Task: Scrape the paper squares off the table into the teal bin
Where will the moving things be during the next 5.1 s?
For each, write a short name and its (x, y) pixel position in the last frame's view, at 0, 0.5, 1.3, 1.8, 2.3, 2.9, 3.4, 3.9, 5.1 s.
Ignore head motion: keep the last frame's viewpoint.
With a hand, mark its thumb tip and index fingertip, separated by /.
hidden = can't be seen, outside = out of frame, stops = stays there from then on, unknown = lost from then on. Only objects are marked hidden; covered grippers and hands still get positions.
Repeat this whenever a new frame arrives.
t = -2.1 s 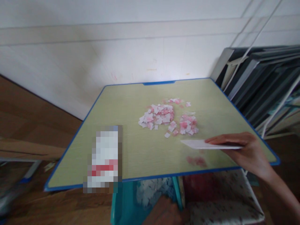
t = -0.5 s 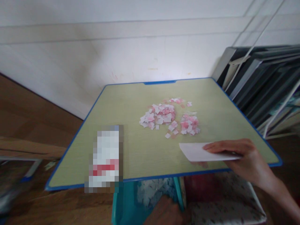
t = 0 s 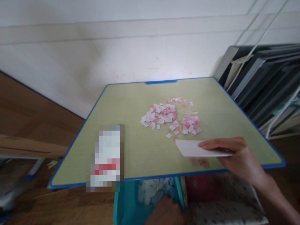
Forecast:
white plastic scraper card: (202, 148) (194, 149) (218, 136) (195, 145) (192, 150) (217, 150) (225, 146) (241, 171) (226, 136)
bunch of translucent pink squares: (200, 162) (200, 162) (200, 162) (200, 162) (200, 162) (215, 163) (219, 165) hidden hidden
right hand: (215, 152)/(202, 152) (201, 149)/(198, 152) (224, 139)/(232, 143) (202, 147)/(205, 147) (200, 148)/(203, 147) (226, 150)/(223, 150) (231, 148)/(239, 150) (245, 176)/(234, 174) (232, 143)/(228, 142)

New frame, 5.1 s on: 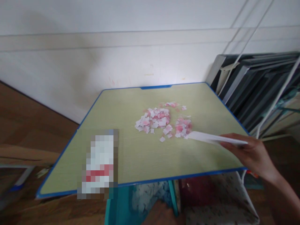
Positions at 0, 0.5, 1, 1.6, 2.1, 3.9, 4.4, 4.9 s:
white plastic scraper card: (216, 139) (218, 139) (218, 145) (214, 142) (223, 145) (226, 149) (251, 153) (223, 149)
white paper square: hidden hidden hidden hidden (192, 150) (190, 146) (207, 146) (208, 143)
right hand: (221, 145)/(218, 144) (222, 143)/(219, 144) (223, 149)/(221, 149) (222, 148)/(219, 148) (225, 148)/(223, 147) (231, 155)/(228, 153) (256, 159)/(257, 155) (230, 153)/(227, 151)

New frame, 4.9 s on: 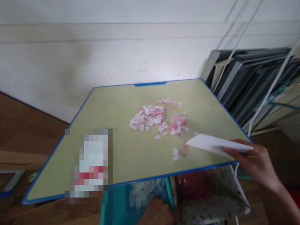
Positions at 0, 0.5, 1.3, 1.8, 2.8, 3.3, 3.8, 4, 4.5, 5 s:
white plastic scraper card: (217, 144) (209, 145) (223, 160) (218, 166) (206, 151) (189, 152) (207, 159) (216, 159) (209, 155) (235, 151)
small clump of pink squares: (184, 151) (183, 157) (191, 170) hidden hidden hidden hidden hidden hidden hidden
white paper square: (176, 158) (176, 158) (176, 158) (176, 158) (172, 150) hidden hidden hidden hidden hidden
white paper square: (175, 152) (175, 152) (175, 152) (175, 152) (173, 146) (167, 142) stops
right hand: (223, 147)/(220, 146) (214, 149)/(209, 148) (229, 162)/(221, 162) (232, 172)/(219, 167) (210, 154)/(201, 152) (198, 153)/(189, 155) (214, 158)/(207, 160) (223, 159)/(215, 160) (215, 155)/(214, 158) (240, 156)/(236, 153)

